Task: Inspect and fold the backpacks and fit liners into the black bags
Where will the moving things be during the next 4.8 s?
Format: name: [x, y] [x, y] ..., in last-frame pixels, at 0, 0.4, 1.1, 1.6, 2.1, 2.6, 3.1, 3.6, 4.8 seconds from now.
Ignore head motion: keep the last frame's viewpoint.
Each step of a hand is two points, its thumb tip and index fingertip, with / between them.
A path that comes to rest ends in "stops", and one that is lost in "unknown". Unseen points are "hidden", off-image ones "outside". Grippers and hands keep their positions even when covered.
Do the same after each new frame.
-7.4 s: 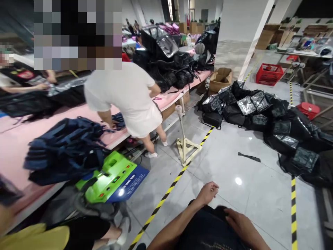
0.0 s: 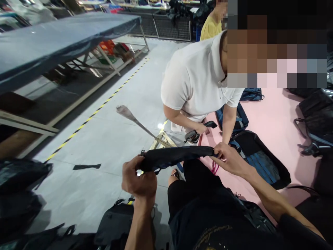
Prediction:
navy and black striped backpack: [177, 157] [194, 152] [228, 153] [241, 153] [209, 164] [205, 168] [215, 168] [210, 156] [195, 159]
left hand: [148, 162]/[146, 158] [162, 160]/[166, 149] [193, 170]/[194, 166] [185, 171]/[189, 168] [167, 162]/[174, 148] [186, 176]/[185, 160] [186, 182]/[180, 181] [179, 156]/[176, 151] [172, 159]/[175, 157]
right hand: [212, 154]/[217, 155] [229, 143]/[230, 140] [259, 144]/[258, 134] [281, 139]/[280, 134] [242, 162]/[244, 144] [223, 153]/[216, 147] [231, 147]/[224, 142] [226, 142]/[220, 134] [209, 169]/[192, 162]

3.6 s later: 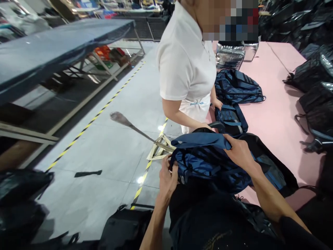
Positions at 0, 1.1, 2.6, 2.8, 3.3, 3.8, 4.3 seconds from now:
navy and black striped backpack: [208, 160] [193, 164] [182, 164] [179, 162] [179, 161] [177, 162] [176, 163]
left hand: [177, 161]/[173, 157] [169, 165]/[172, 163] [142, 177]/[151, 169] [162, 170]/[174, 166] [187, 172]/[183, 172] [192, 170]/[187, 171] [191, 176]/[185, 171]
right hand: [224, 145]/[218, 137] [208, 174]/[189, 168] [219, 169]/[215, 166] [209, 170]/[206, 167] [200, 179]/[195, 168] [198, 180]/[196, 178] [201, 174]/[196, 167]

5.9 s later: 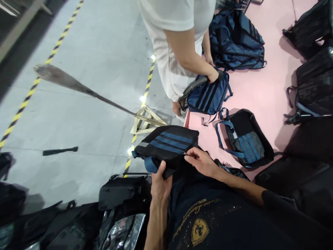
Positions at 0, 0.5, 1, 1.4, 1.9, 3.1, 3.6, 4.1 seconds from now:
navy and black striped backpack: [166, 146] [168, 148] [165, 151] [158, 152] [154, 161] [200, 139] [186, 152] [221, 134]
left hand: [164, 159]/[161, 154] [163, 166]/[159, 162] [155, 168]/[156, 176] [130, 173]/[137, 179] [121, 183]/[123, 198] [157, 181]/[171, 170] [182, 194]/[181, 199] [122, 198]/[128, 194]
right hand: [184, 157]/[187, 159] [183, 166]/[183, 169] [200, 144]/[197, 145] [190, 144]/[191, 145] [182, 156]/[183, 157] [231, 125]/[230, 124] [196, 132]/[194, 125] [234, 114]/[237, 122]

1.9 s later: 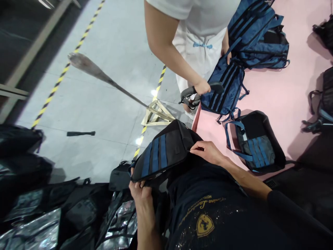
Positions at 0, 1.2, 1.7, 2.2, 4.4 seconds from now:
navy and black striped backpack: [162, 153] [210, 136] [194, 147] [230, 133] [224, 127]
navy backpack with black webbing: [223, 87] [223, 87] [223, 87] [223, 87] outside
left hand: [131, 169]/[132, 183] [166, 172]/[179, 163] [189, 187]/[187, 191] [134, 183]/[139, 180] [221, 154]/[218, 149]
right hand: [190, 151]/[191, 152] [242, 126]/[241, 124] [205, 129]/[203, 122] [247, 115]/[249, 123] [315, 122]/[316, 125]

